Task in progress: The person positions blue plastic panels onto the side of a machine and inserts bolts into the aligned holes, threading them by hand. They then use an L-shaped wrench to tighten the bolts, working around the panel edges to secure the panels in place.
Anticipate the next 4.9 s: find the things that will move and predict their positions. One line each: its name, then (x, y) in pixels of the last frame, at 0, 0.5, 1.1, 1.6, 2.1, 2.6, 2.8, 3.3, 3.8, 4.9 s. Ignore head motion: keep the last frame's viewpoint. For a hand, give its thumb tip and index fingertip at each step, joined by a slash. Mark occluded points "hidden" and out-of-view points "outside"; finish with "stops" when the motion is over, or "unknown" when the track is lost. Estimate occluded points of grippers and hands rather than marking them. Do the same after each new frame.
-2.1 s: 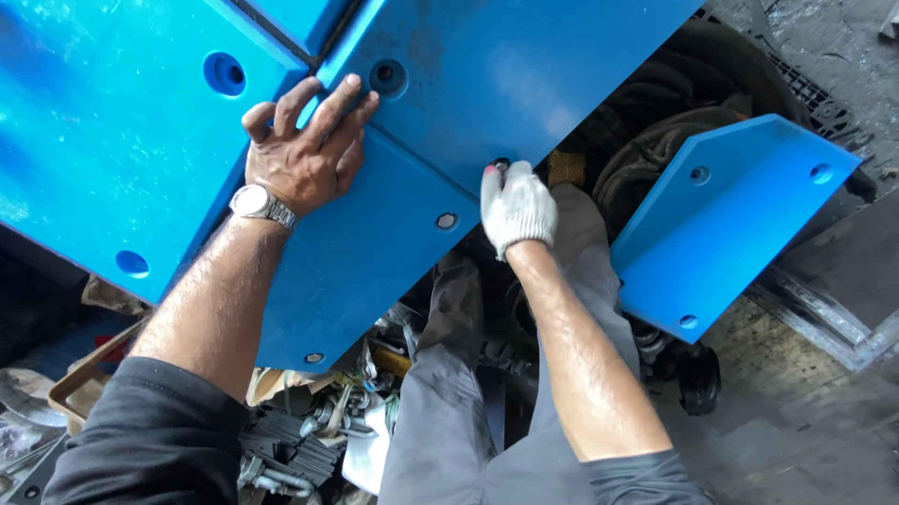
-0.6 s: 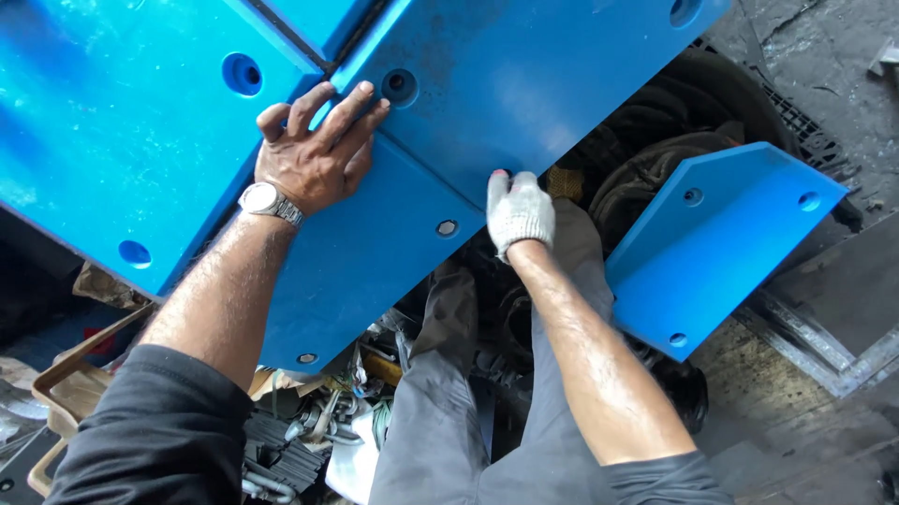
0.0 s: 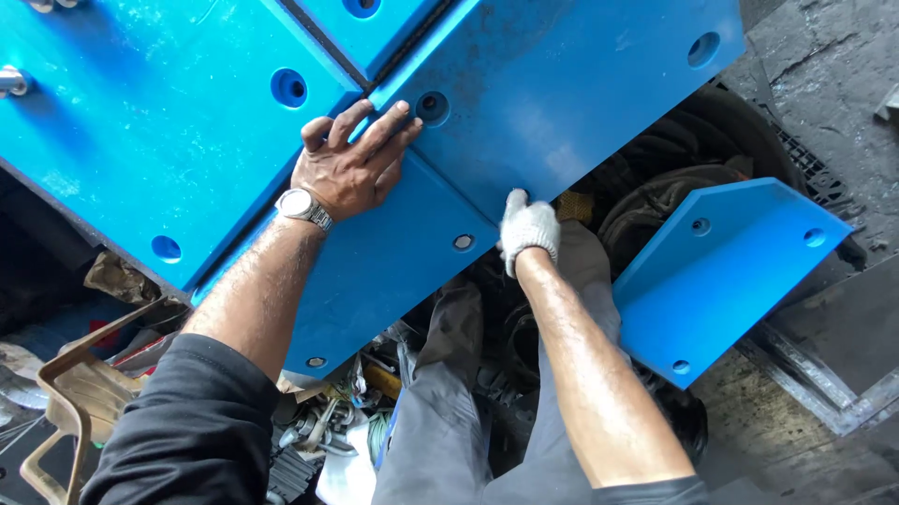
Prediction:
silver hex bolt: hidden hidden hidden hidden hidden hidden outside outside (626, 69) (691, 49)
left hand: (385, 159)/(413, 126) (387, 161)/(410, 129) (382, 159)/(408, 125) (390, 150)/(389, 98) (388, 149)/(385, 93) (377, 142)/(388, 99) (384, 143)/(390, 104) (383, 145)/(389, 103) (391, 151)/(399, 116) (347, 151)/(327, 119)
right hand: (518, 192)/(510, 217) (503, 208)/(523, 200) (526, 193)/(510, 207) (537, 199)/(530, 193) (532, 205)/(527, 212) (524, 199)/(532, 209) outside outside (648, 72)/(625, 47) (684, 35)/(704, 57)

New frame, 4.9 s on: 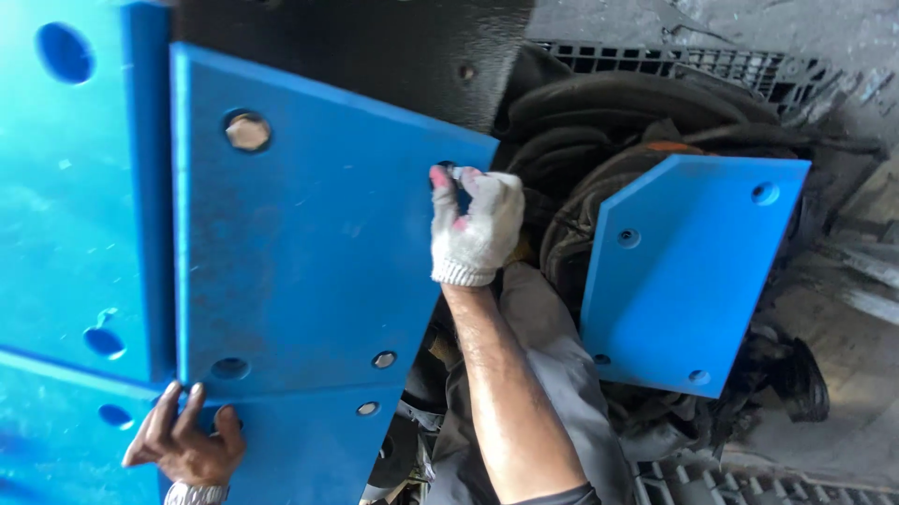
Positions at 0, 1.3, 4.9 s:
silver hex bolt: (448, 173) (391, 179) hidden
left hand: (224, 405)/(195, 390) (222, 383)/(198, 370) (280, 412)/(241, 395)
right hand: (426, 173)/(462, 177) (383, 174)/(433, 183) unknown

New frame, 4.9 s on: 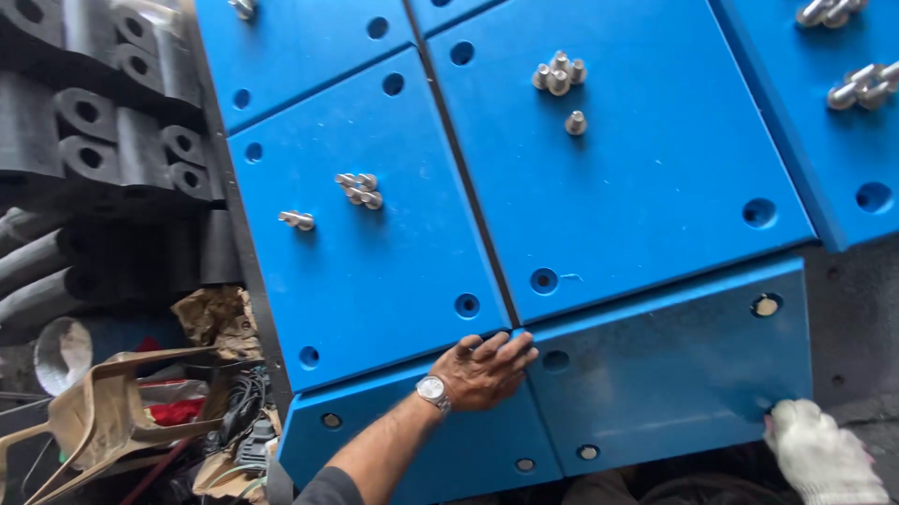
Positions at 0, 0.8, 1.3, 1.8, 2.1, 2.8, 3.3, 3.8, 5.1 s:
silver hex bolt: (576, 123) (582, 132) (564, 352) (546, 357) (550, 352) (542, 348) (543, 348) stops
left hand: (518, 376)/(532, 349) (513, 384)/(532, 361) (516, 349)/(536, 331) stops

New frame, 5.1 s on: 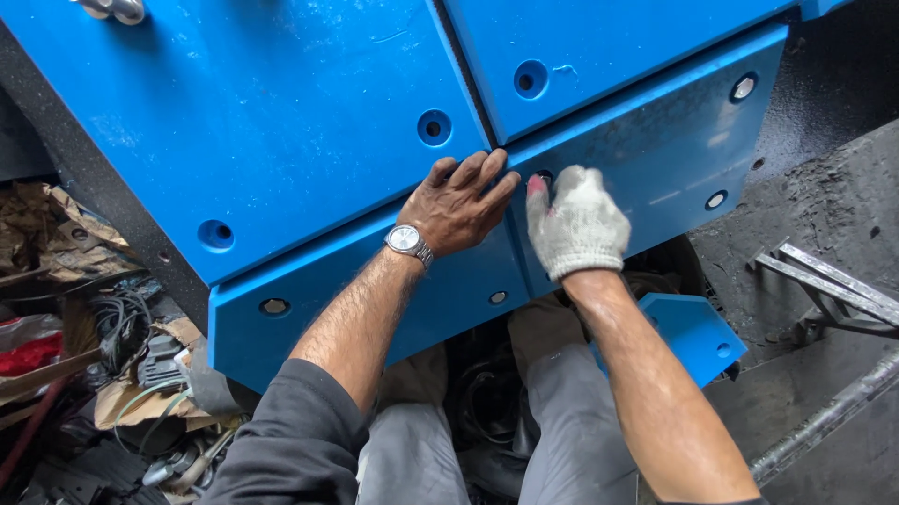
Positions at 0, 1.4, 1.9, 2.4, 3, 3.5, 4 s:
right hand: (533, 181)/(560, 195) (527, 197)/(551, 188) (521, 189)/(550, 188) (523, 194)/(541, 181) (526, 178)/(550, 194) (521, 188)/(550, 187) (525, 181)/(551, 182)

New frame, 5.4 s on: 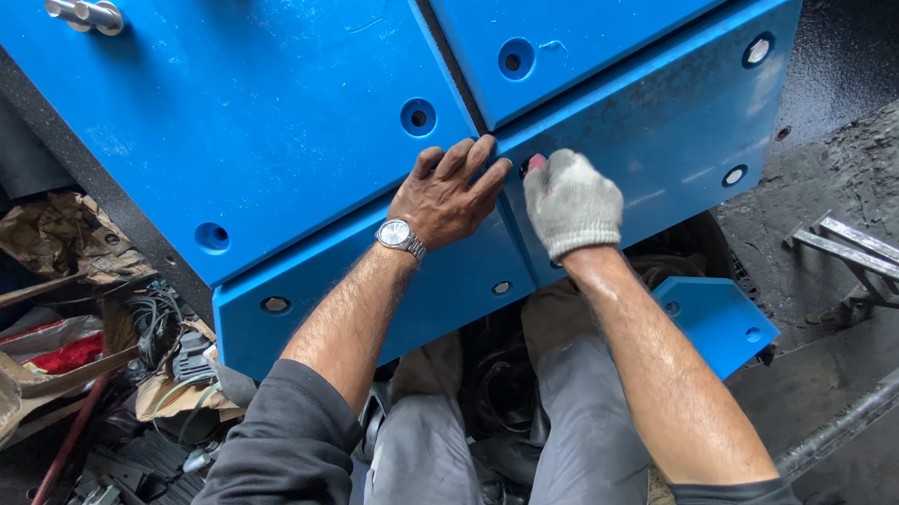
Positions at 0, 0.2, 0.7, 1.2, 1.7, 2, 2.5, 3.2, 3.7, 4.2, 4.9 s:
silver hex bolt: (735, 175) (735, 175) (735, 175) (735, 175) (735, 175) (748, 178) (752, 171) (769, 166) (752, 177) (710, 184) (710, 184)
left hand: (490, 189)/(501, 165) (488, 187)/(499, 164) (490, 188)/(501, 164) (489, 185)/(505, 165) (488, 180)/(505, 160) (485, 179)/(501, 159) (473, 182)/(488, 162) (767, 76)/(774, 53) (718, 80)/(725, 72) (746, 27)/outside (708, 51)/outside
right hand: (526, 166)/(548, 174) (524, 174)/(547, 171) (533, 159)/(546, 175) (566, 265)/(579, 253) (616, 238)/(608, 247) (728, 192)/(747, 175) (732, 183)/(741, 184) (716, 181)/(734, 183) (727, 174)/(712, 192) (867, 100)/(871, 95) outside

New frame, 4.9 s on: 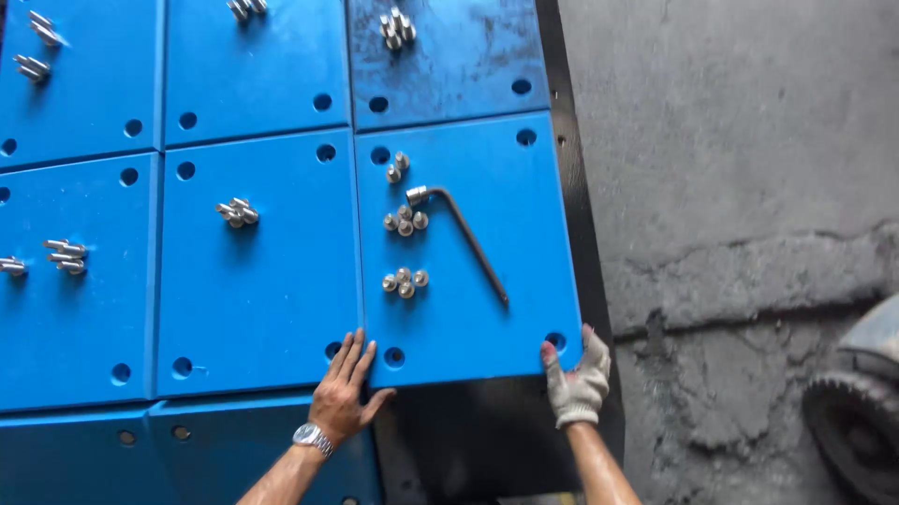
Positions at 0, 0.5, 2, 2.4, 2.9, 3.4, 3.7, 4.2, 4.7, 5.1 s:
blue plastic panel with a cut corner: hidden hidden outside outside outside outside (369, 436) (374, 424) (383, 402) (388, 405)
left hand: (389, 383)/(371, 335) (374, 342)/(352, 299) outside outside outside outside (343, 501)/(369, 488) (349, 475)/(382, 483) (345, 467)/(383, 476) (352, 467)/(389, 473)
right hand: (546, 340)/(586, 322) (565, 281)/(579, 287) outside outside outside (641, 501)/(631, 452) (532, 412)/(551, 389) (512, 454)/(543, 401) (538, 475)/(567, 433) (549, 476)/(576, 444)

